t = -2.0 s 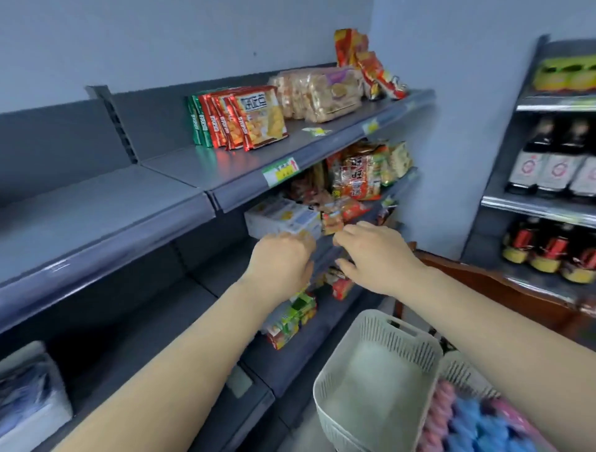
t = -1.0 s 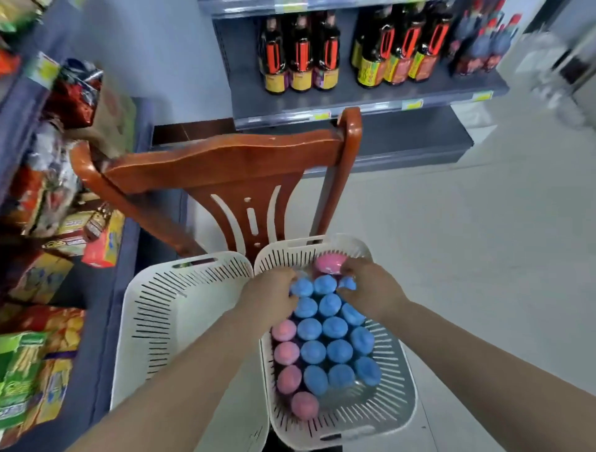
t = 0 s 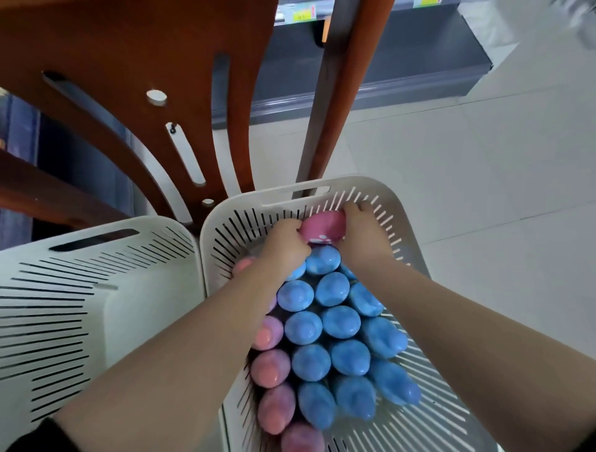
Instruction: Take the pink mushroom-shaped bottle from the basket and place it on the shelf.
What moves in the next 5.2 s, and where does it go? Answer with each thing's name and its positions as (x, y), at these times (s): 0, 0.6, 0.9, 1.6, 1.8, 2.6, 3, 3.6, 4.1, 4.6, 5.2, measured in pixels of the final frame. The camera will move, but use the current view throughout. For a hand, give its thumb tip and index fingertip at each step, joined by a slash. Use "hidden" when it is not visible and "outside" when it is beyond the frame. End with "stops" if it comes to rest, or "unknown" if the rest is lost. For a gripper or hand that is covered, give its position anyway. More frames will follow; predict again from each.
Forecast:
pink mushroom-shaped bottle: (323, 227) (332, 180) hidden hidden hidden hidden hidden hidden hidden hidden hidden
left hand: (298, 248)/(307, 246) (343, 203)/(312, 159) unknown
right hand: (342, 237)/(342, 216) (348, 204)/(358, 132) unknown

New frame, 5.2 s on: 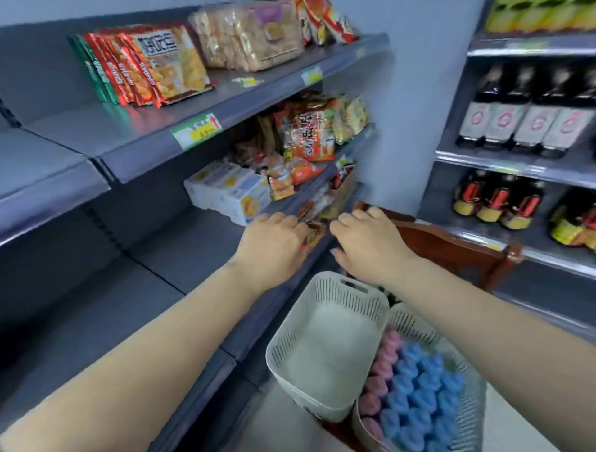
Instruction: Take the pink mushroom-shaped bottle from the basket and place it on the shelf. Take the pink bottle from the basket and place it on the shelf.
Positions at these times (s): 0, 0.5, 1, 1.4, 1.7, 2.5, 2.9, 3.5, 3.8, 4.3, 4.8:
small pink bottle: (391, 340) (391, 340) (391, 340) (398, 341) (399, 338) (424, 262) (375, 217) (47, 181) outside outside outside
left hand: (285, 260)/(285, 252) (417, 304)/(415, 296) (407, 338)/(410, 334) (399, 346)/(403, 342) (400, 346)/(406, 335) (432, 271)/(430, 244) (372, 233)/(368, 206) (54, 196)/(35, 170) outside outside outside
right hand: (343, 270)/(347, 248) (448, 309)/(451, 299) (429, 351)/(431, 344) (402, 344)/(404, 336) (400, 332)/(401, 333) (431, 245)/(428, 235) (378, 180)/(376, 170) (41, 163)/(29, 129) outside outside outside

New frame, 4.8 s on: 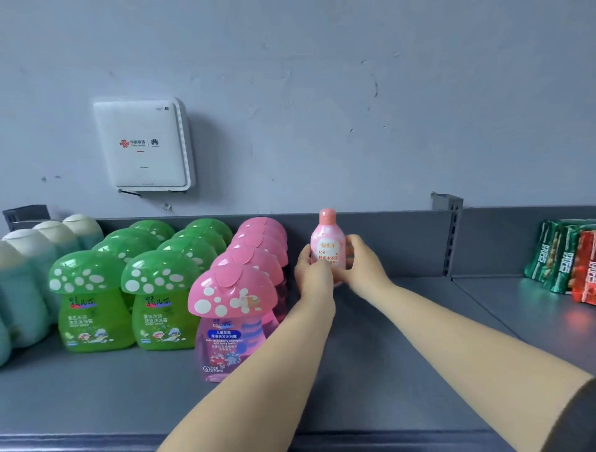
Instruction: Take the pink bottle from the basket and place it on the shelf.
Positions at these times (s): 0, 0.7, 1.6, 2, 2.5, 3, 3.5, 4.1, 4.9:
small pink bottle: (328, 246) (307, 250) stops
left hand: (321, 273)/(319, 245) (310, 271)/(296, 256) (333, 249)/(336, 248) (459, 315)/(462, 304) outside unknown
right hand: (319, 268)/(335, 245) (302, 265)/(315, 253) (362, 257)/(375, 235) (523, 353)/(523, 322) unknown

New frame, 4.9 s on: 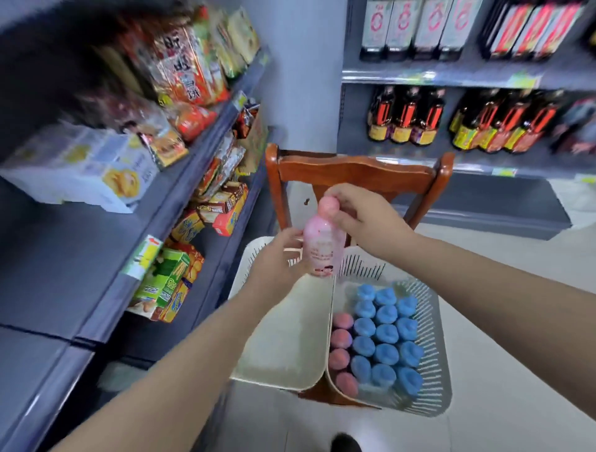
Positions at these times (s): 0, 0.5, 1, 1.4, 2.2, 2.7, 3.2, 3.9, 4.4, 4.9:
small pink bottle: (323, 239) outside hidden hidden hidden hidden hidden hidden hidden hidden
left hand: (313, 261)/(310, 235) outside unknown

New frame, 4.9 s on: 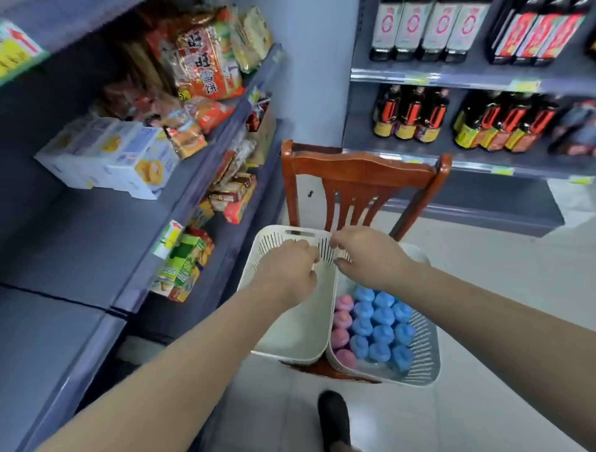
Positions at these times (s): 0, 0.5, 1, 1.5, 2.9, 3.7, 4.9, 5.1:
small pink bottle: (345, 304) (345, 304) (343, 303) (355, 278) hidden hidden hidden hidden
left hand: (314, 263)/(319, 251) (357, 318)/(359, 307) (358, 330)/(349, 308) (355, 305)/(354, 284) unknown
right hand: (335, 254)/(330, 241) (360, 296)/(359, 297) (345, 304)/(343, 297) (356, 274)/(358, 258) unknown

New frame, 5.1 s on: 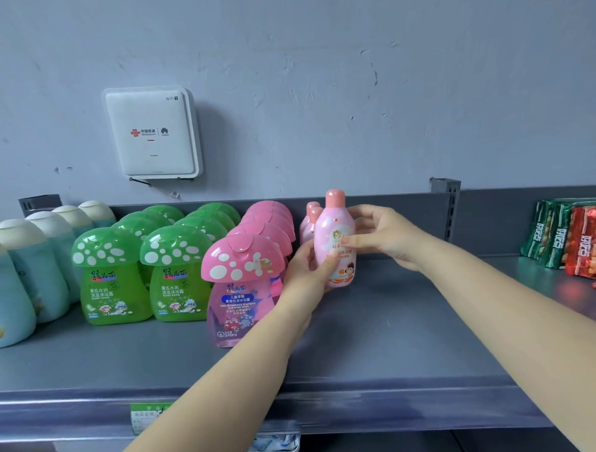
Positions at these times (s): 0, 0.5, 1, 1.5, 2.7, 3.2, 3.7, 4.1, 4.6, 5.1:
small pink bottle: (334, 240) (318, 248) (318, 251) (314, 246) hidden hidden hidden hidden hidden hidden
left hand: (338, 251)/(331, 240) (319, 267)/(299, 246) (321, 271)/(305, 253) (340, 281)/(324, 242) unknown
right hand: (338, 243)/(335, 219) (315, 259)/(323, 231) (314, 260)/(323, 233) (354, 245)/(358, 220) unknown

